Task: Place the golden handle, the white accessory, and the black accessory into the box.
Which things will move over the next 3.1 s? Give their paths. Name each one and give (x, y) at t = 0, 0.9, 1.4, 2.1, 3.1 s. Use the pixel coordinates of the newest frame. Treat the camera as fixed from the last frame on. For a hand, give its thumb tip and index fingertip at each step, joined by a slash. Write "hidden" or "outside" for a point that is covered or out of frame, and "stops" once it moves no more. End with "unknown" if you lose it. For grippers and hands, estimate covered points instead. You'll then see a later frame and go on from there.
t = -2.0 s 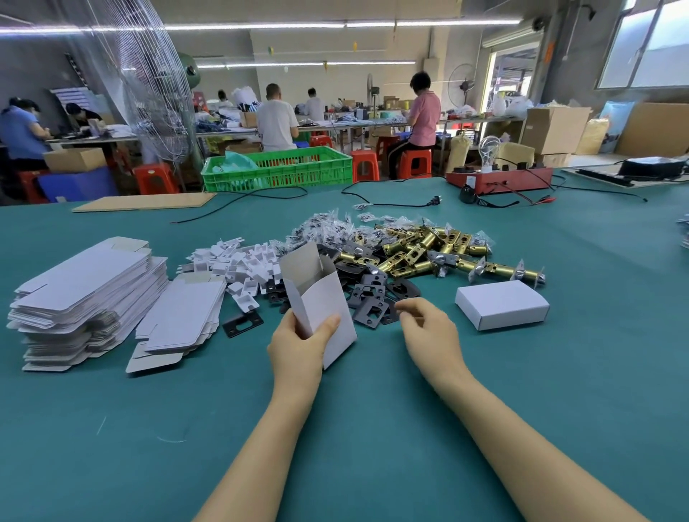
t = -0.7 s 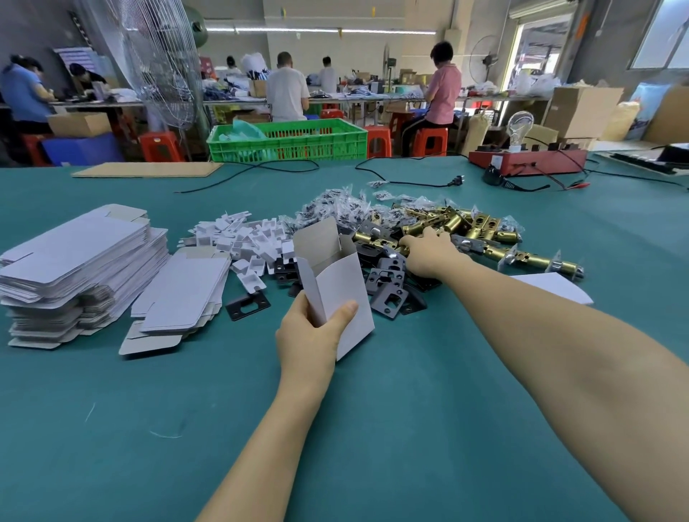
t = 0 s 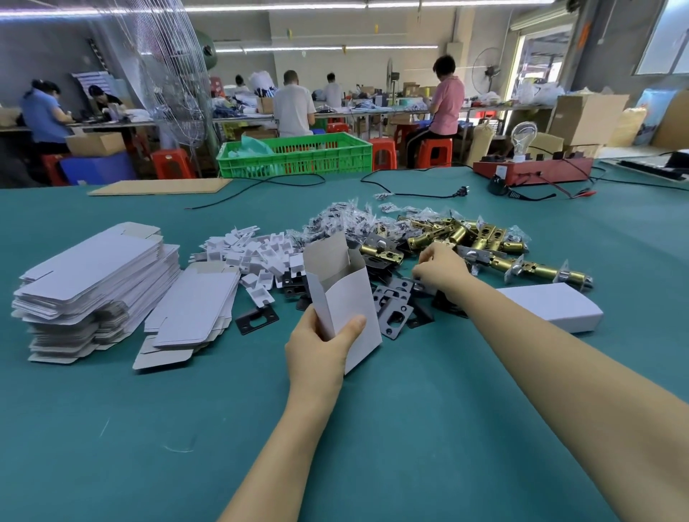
white cardboard box: (344, 306) (372, 307) (384, 304) (385, 315) (390, 322)
golden latch handle: hidden (476, 220) (469, 246) (406, 270) hidden
left hand: (361, 316)/(347, 306) (384, 329)/(378, 305) (388, 334)/(380, 307) (402, 335)/(375, 331) (399, 327)/(362, 344)
right hand: (418, 275)/(420, 264) (457, 222)/(464, 219) (456, 235)/(465, 212) (388, 245)/(407, 229) (403, 279)/(407, 281)

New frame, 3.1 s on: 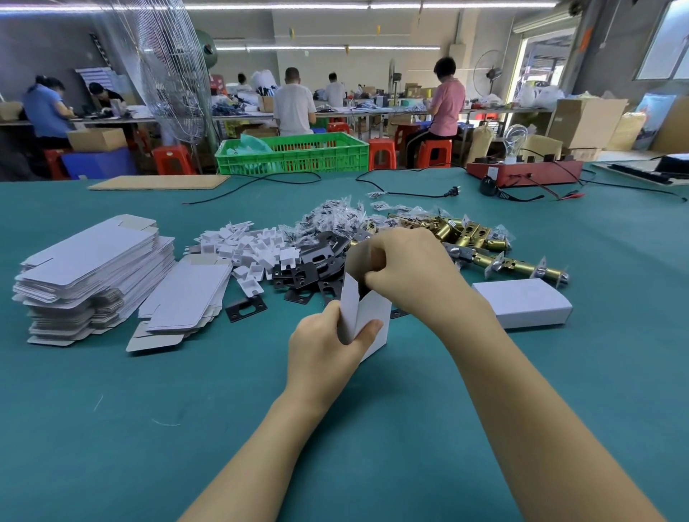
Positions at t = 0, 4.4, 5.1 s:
white plastic accessory: hidden (261, 209) (350, 282)
left hand: (375, 315)/(340, 331) (374, 338)/(367, 318) (378, 341)/(370, 316)
right hand: (379, 269)/(382, 271) (285, 202)/(269, 177) (358, 263)/(340, 263)

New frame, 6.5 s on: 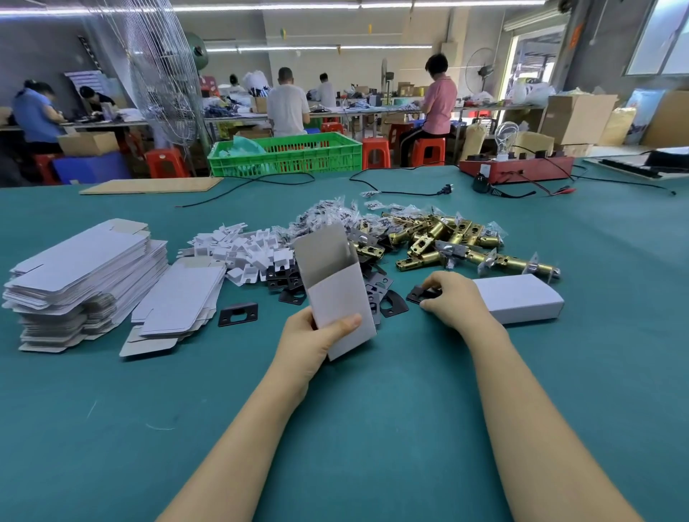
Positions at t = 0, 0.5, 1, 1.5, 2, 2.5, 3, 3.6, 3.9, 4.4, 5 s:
white cardboard box: (337, 296) (348, 299) (352, 301) (354, 303) (356, 303) (366, 305) (359, 307) (355, 309) (359, 306) (313, 293) (323, 291)
black strike plate: (421, 294) (418, 299) (427, 258) (405, 237) (406, 218) (410, 250) (353, 274) hidden hidden hidden hidden
left hand: (358, 318)/(350, 306) (365, 323)/(356, 308) (371, 329)/(359, 309) (370, 330)/(362, 310) (371, 330)/(361, 309) (380, 338)/(369, 324) (375, 331)/(368, 310) (373, 331)/(365, 309) (374, 333)/(366, 308) (336, 303)/(324, 299) (343, 307)/(332, 299)
right hand: (426, 301)/(422, 288) (419, 300)/(415, 285) (427, 253)/(425, 245) (411, 228)/(409, 221) (424, 231)/(409, 220) (417, 247)/(413, 239) (366, 261)/(353, 257) (355, 278)/(339, 277) (378, 247)/(375, 246) (428, 260)/(433, 269) (391, 244)/(388, 243)

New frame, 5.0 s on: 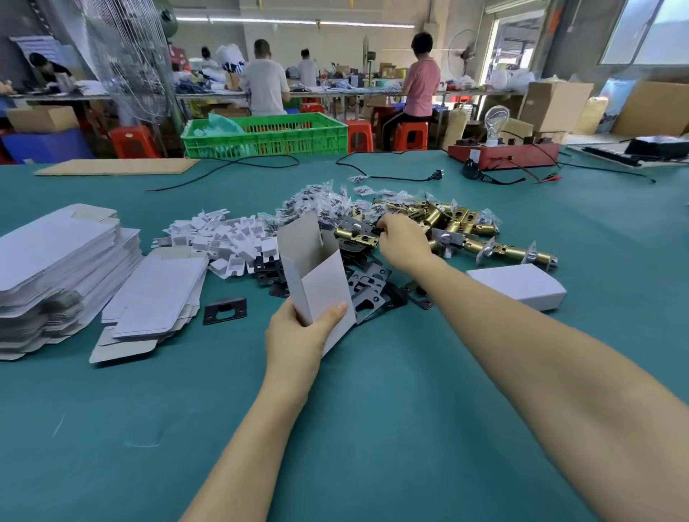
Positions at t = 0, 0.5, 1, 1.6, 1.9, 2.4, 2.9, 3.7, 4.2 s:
white cardboard box: (319, 285) (312, 284) (313, 282) (313, 284) (316, 286) (337, 289) (343, 293) (354, 300) (360, 306)
small clear bag of screws: hidden hidden hidden (371, 209) (421, 190) (364, 230) (348, 256) (344, 272) (349, 281)
left hand: (341, 303)/(329, 295) (336, 301)/(327, 293) (336, 300)/(326, 292) (336, 300)/(324, 291) (338, 301)/(326, 298) (354, 310)/(342, 303) (359, 315)/(349, 299) (369, 305)/(352, 281) (335, 270)/(369, 276)
right hand: (387, 233)/(383, 232) (367, 230)/(370, 223) (363, 230)/(374, 236) (372, 217)/(377, 208) (402, 205)/(429, 177) (381, 217)/(382, 213) (353, 227)/(344, 232) (384, 252)/(353, 274) (385, 269)/(343, 272)

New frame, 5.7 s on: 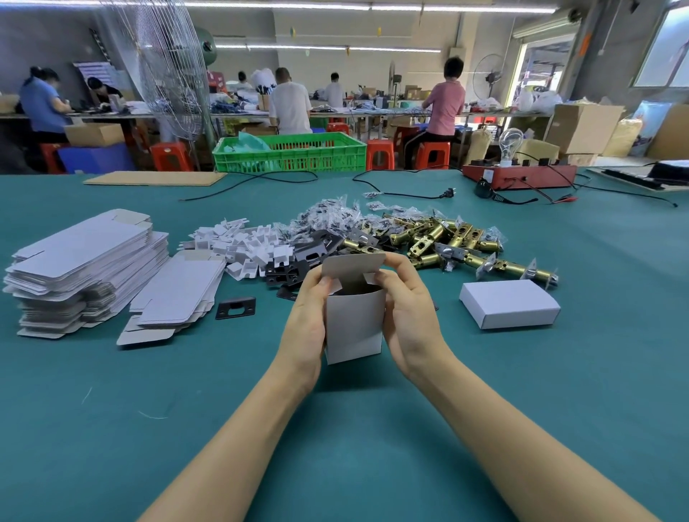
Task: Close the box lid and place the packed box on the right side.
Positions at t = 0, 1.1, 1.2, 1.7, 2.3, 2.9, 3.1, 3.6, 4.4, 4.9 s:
left hand: (334, 273)/(354, 264) (338, 282)/(345, 274) (332, 284)/(342, 272) (332, 282)/(341, 262) (334, 283)/(347, 272) (331, 284)/(344, 276) (331, 282)/(344, 276) (332, 284)/(347, 278) (346, 297)/(332, 265) (342, 296)/(330, 277)
right hand: (374, 271)/(363, 259) (374, 282)/(364, 277) (376, 286)/(364, 278) (370, 284)/(366, 272) (372, 284)/(370, 278) (372, 281)/(361, 277) (371, 280)/(362, 273) (366, 286)/(362, 278) (361, 281)/(362, 282) (369, 287)/(377, 276)

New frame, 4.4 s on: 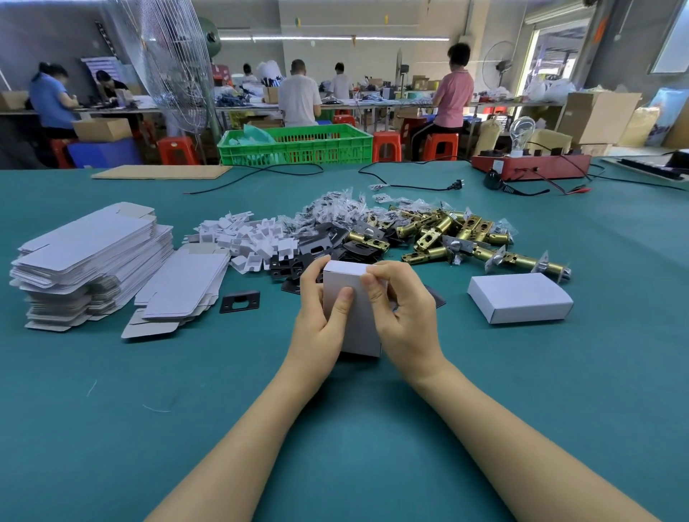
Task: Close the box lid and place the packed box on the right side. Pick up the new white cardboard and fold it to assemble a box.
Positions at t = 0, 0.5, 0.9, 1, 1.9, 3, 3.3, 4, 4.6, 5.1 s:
white cardboard box: (354, 308) (361, 305) (359, 327) (358, 340) (565, 328) (546, 332) (559, 331) stops
flat white cardboard blank: (183, 281) (183, 281) (183, 281) (183, 281) (183, 281) (183, 281) (183, 281) (183, 281) (181, 266) (191, 275)
left hand: (350, 290)/(337, 258) (347, 289)/(335, 270) (345, 300)/(348, 284) (346, 305)/(352, 290) (350, 303)/(361, 314) (350, 304)/(361, 319) (352, 311)/(362, 326) (197, 302)/(161, 277) (180, 284)/(187, 296) (221, 288)/(206, 293)
right hand: (366, 274)/(367, 276) (374, 280)/(383, 269) (327, 332)/(344, 270) (334, 369)/(332, 284) (503, 323)/(543, 300) (490, 284)/(525, 287) (378, 299)/(402, 318) (366, 308)/(394, 332) stops

